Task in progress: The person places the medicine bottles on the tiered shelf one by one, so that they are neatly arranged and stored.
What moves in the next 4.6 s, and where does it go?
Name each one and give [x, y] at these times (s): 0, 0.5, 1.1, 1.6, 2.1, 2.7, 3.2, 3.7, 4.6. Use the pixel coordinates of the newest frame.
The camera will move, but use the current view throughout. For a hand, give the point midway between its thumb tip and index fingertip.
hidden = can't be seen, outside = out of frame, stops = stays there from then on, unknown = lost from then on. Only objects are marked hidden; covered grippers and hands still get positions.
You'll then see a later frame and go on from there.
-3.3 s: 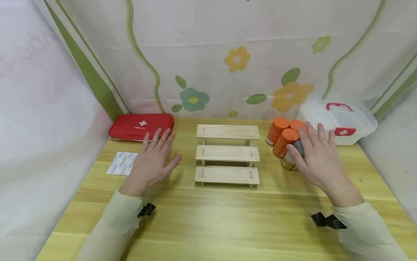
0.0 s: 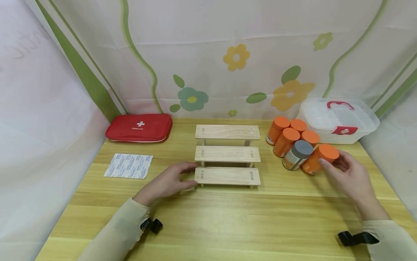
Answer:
orange medicine bottle: [321, 159] [329, 157] [336, 153] [337, 146] [324, 139] [306, 132] [282, 127] [263, 123] [241, 119]
right hand: [328, 157] [338, 155] [346, 148] [345, 139] [331, 132] [312, 124] [287, 120] [269, 119] [244, 114]

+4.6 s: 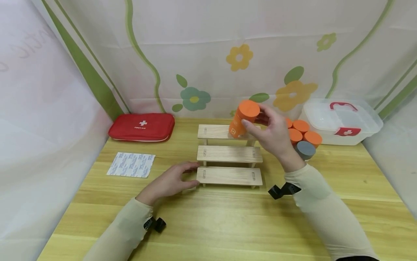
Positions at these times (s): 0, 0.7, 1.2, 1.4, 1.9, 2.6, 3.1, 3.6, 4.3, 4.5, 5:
orange medicine bottle: [244, 120] [225, 117] [213, 117] [210, 117] stops
right hand: [247, 114] [227, 110] [214, 110] [210, 111] [207, 111] [206, 116] [216, 116] [237, 119] [269, 125] [276, 127] [288, 136]

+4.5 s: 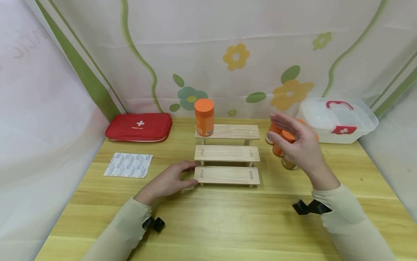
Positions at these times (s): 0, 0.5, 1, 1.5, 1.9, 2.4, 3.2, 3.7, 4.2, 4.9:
gray-capped medicine bottle: [288, 164] [288, 164] [288, 164] [288, 164] [288, 164] [288, 164] [297, 154] [298, 155] stops
right hand: [273, 126] [285, 135] [297, 142] [309, 148] [313, 151] [313, 154] [306, 153] [305, 153] [305, 154] [303, 156]

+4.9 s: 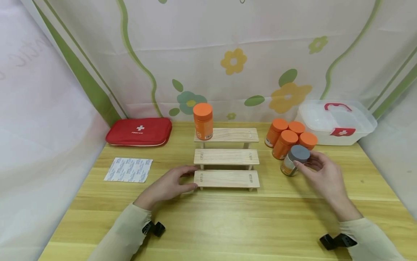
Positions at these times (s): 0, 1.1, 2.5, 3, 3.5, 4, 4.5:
gray-capped medicine bottle: [295, 160] [297, 156] [281, 129] [267, 123] [256, 121] [248, 122] [248, 121]
right hand: [302, 159] [305, 154] [289, 124] [274, 117] [262, 114] [254, 114] [251, 119]

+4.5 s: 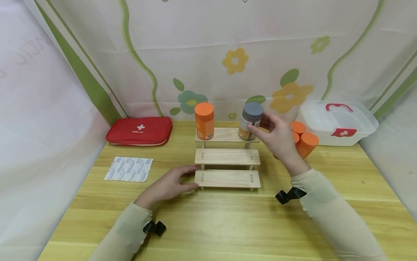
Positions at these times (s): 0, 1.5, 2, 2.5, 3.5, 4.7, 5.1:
orange medicine bottle: [306, 146] [306, 146] [306, 146] [306, 146] [306, 149] [308, 150] [314, 152]
right hand: [252, 119] [292, 132] [310, 138] [320, 140] [311, 142] [316, 144] [323, 146]

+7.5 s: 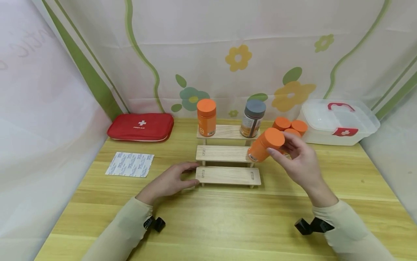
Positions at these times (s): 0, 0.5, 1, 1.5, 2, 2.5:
orange medicine bottle: [265, 145] [251, 144] [236, 143] [221, 144] [211, 142] [206, 141]
right hand: [274, 144] [259, 143] [242, 141] [226, 140] [215, 138] [207, 137]

